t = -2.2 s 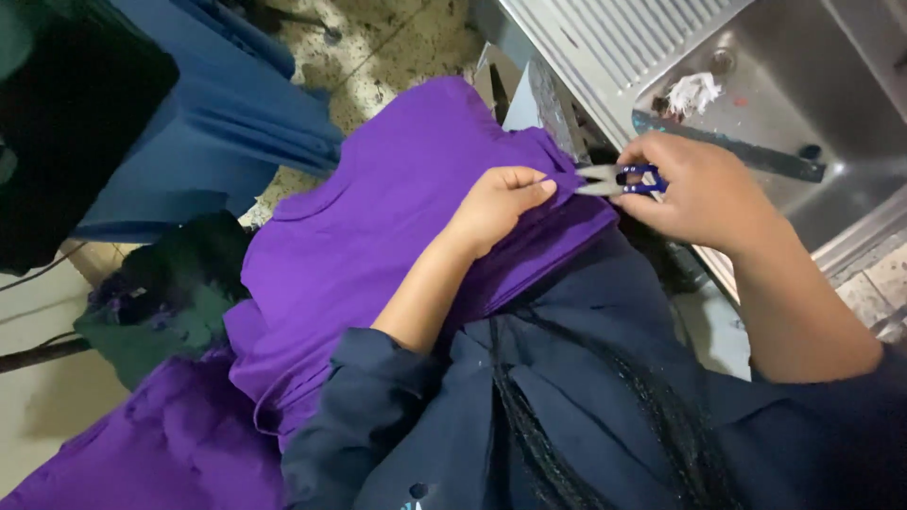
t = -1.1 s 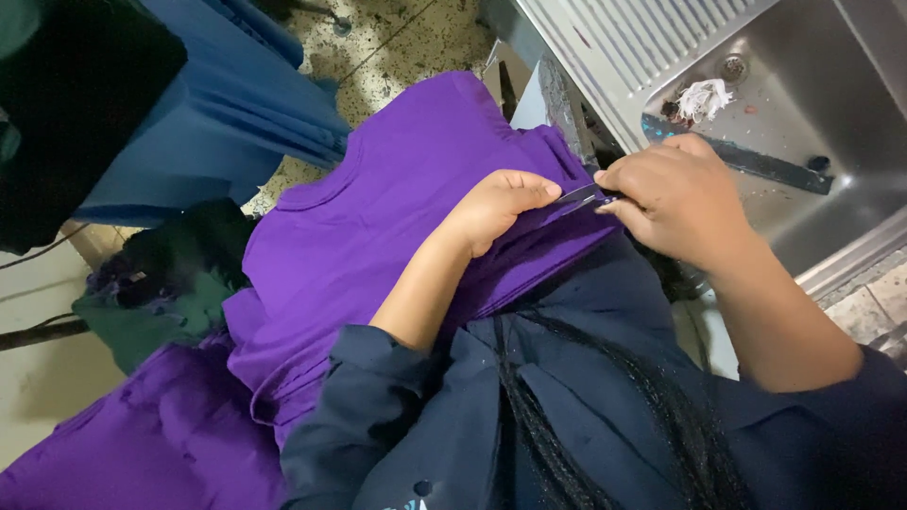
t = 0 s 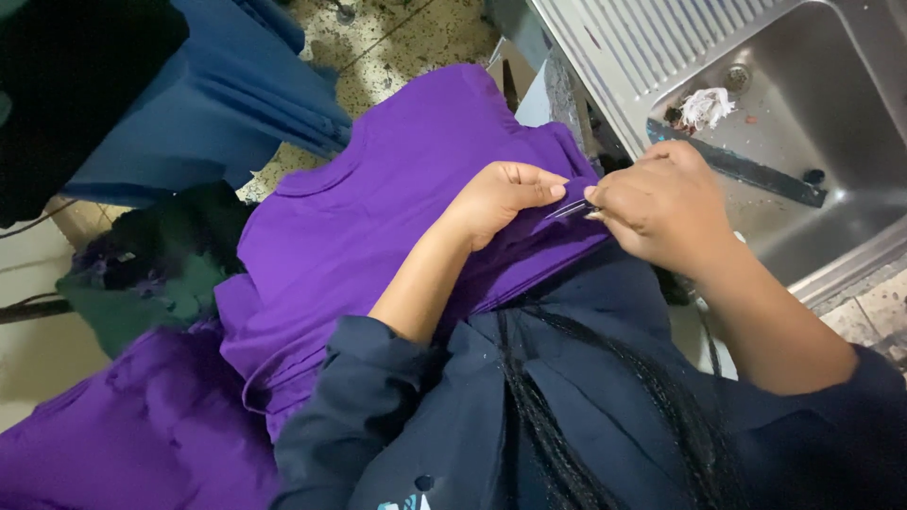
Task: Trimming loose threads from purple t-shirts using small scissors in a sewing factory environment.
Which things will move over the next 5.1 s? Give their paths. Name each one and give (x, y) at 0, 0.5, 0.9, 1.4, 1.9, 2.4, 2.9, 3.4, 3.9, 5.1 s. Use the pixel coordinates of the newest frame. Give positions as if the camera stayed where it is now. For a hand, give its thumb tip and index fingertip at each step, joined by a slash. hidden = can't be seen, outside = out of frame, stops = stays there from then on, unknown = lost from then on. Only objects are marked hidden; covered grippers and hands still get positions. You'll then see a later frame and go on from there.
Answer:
small thread snips: (581, 208) (564, 217) (552, 220) (539, 232) (522, 239) (521, 239) (521, 244) (508, 254) (487, 262) (445, 289)
purple t-shirt: (411, 215) (406, 217) (402, 217) (398, 221) (388, 226) (383, 230) (378, 235) (380, 234) (379, 235) (355, 253)
left hand: (558, 188)/(564, 182) (538, 213)/(547, 196) (527, 212)/(539, 189) (519, 213)/(530, 185) (512, 215)/(524, 185) (496, 236)/(507, 218) (490, 241)/(504, 217) (487, 238)/(500, 217) (485, 238)/(498, 214) (433, 268)/(447, 246)
right hand: (593, 205)/(602, 201) (570, 218)/(578, 206) (560, 219)/(562, 208) (548, 224)/(554, 221) (532, 230)/(538, 231) (533, 234)/(534, 228) (533, 242)/(536, 234) (514, 243)/(523, 246) (494, 254)/(498, 254) (448, 279)/(459, 280)

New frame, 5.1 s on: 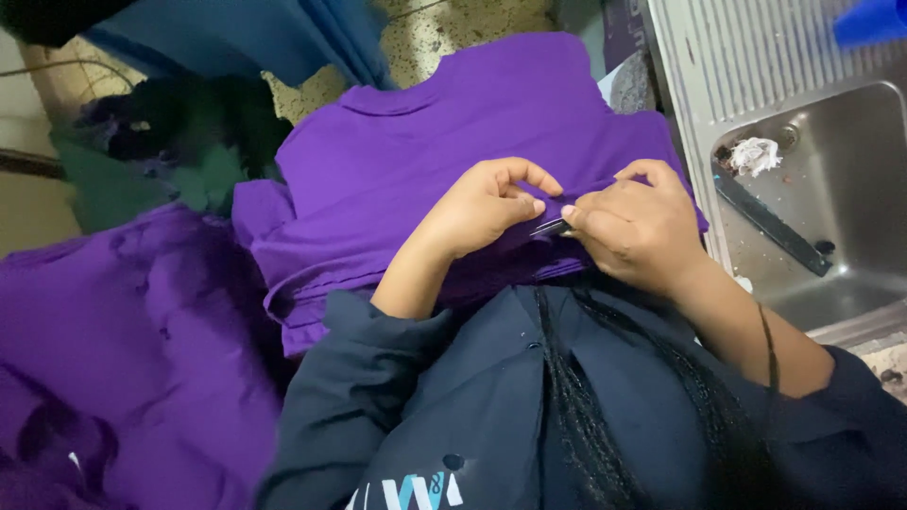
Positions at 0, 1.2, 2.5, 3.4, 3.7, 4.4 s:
small thread snips: (557, 227) (518, 229) (471, 241) (431, 253) (418, 255) (405, 262)
purple t-shirt: (458, 170) (448, 173) (438, 176) (425, 181) (420, 180) (412, 187)
left hand: (537, 207)/(557, 189) (493, 224)/(511, 198) (459, 226)/(473, 207) (420, 243)/(434, 224) (411, 241)/(427, 219) (403, 239)/(417, 219)
right hand: (566, 216)/(575, 221) (529, 218)/(538, 218) (477, 235)/(486, 228) (439, 248)/(446, 242) (424, 254)/(434, 246) (413, 256)/(424, 252)

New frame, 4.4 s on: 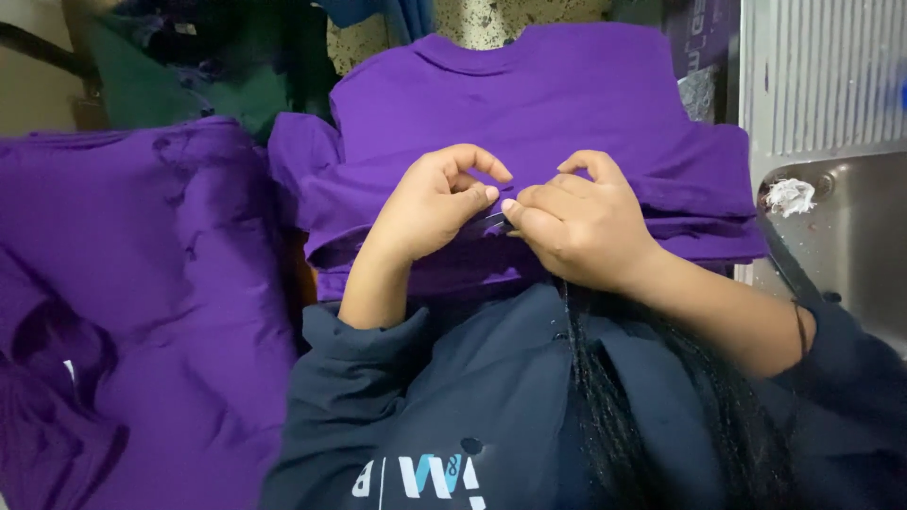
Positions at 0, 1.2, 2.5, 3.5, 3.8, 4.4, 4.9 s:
small thread snips: (496, 221) (469, 226) (424, 237) (409, 235) (408, 236) (402, 245) (406, 251)
purple t-shirt: (513, 144) (501, 152) (476, 162) (473, 160) (471, 163) stops
left hand: (489, 197)/(508, 180) (449, 213)/(464, 188) (398, 228)/(415, 201) (403, 207)/(413, 179) (389, 245)/(396, 217) (375, 249)/(396, 224) (385, 246)/(405, 221)
right hand: (509, 215)/(516, 214) (481, 214)/(490, 215) (437, 223)/(442, 224) (422, 215)/(425, 223) (417, 215)/(427, 220) (412, 228)/(421, 230) (415, 231)/(423, 236)

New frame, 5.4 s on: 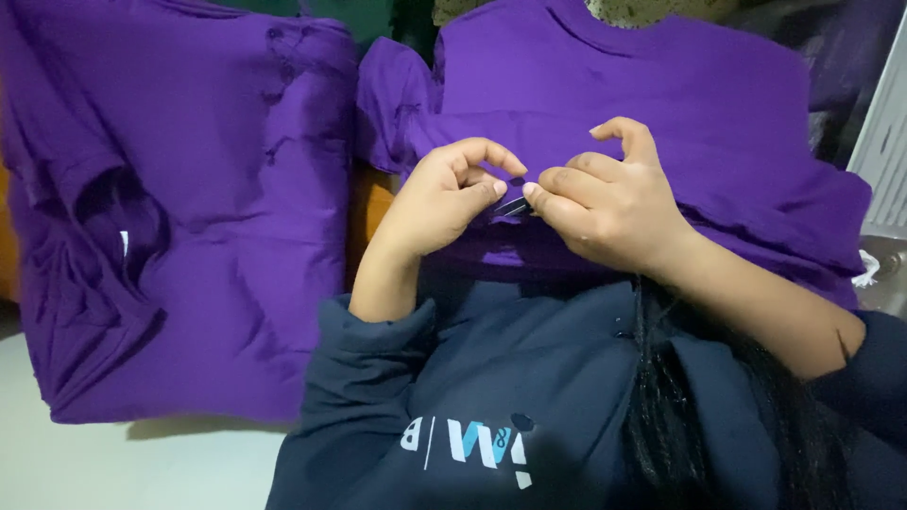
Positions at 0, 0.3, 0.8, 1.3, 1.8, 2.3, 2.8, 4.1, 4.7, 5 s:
small thread snips: (517, 205) (519, 206) (509, 210) (520, 186) (533, 191) (536, 195) (528, 205) (515, 209) (529, 198) (534, 202)
left hand: (496, 193)/(521, 169) (498, 193)/(520, 163) (508, 195)/(529, 163) (490, 193)/(485, 162) (483, 199)/(506, 167) (487, 206)/(511, 182) (494, 205)/(519, 184) (507, 197)/(524, 170) (490, 203)/(512, 181) (489, 210)/(514, 189)
right hand: (531, 189)/(536, 197) (537, 187)/(542, 195) (537, 190)/(534, 202) (536, 166)/(546, 176) (547, 176)/(555, 178) (549, 186)/(558, 179) (541, 190)/(549, 195) (529, 198)/(532, 202) (543, 184)/(550, 185) (545, 187)/(554, 190)

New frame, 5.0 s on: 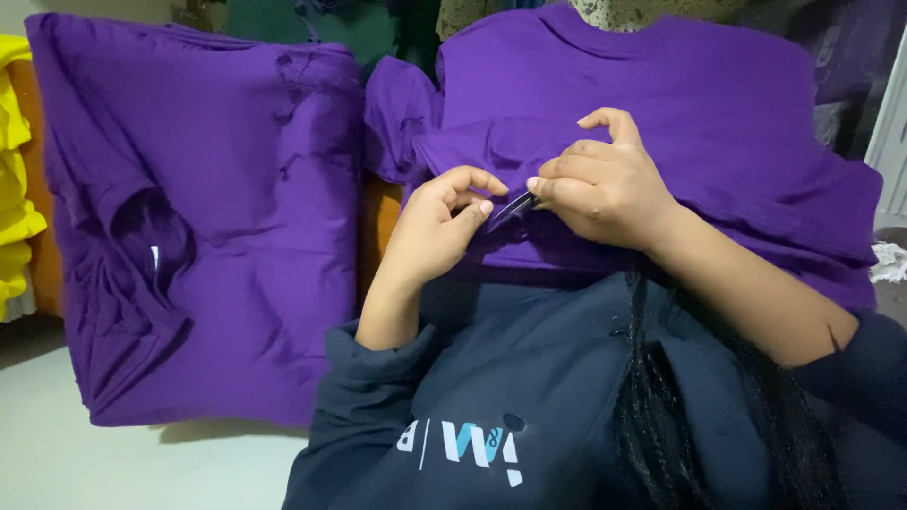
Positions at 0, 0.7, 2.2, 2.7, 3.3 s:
small thread snips: (522, 203) (513, 212) outside outside hidden
purple t-shirt: (621, 139) (619, 139) (641, 142) stops
left hand: (481, 212)/(504, 191) (495, 209)/(515, 189) (534, 195)/(542, 188) (600, 258)/(611, 237) outside
right hand: (531, 188)/(542, 191) (527, 198)/(531, 202) outside outside (829, 218)/(867, 227)

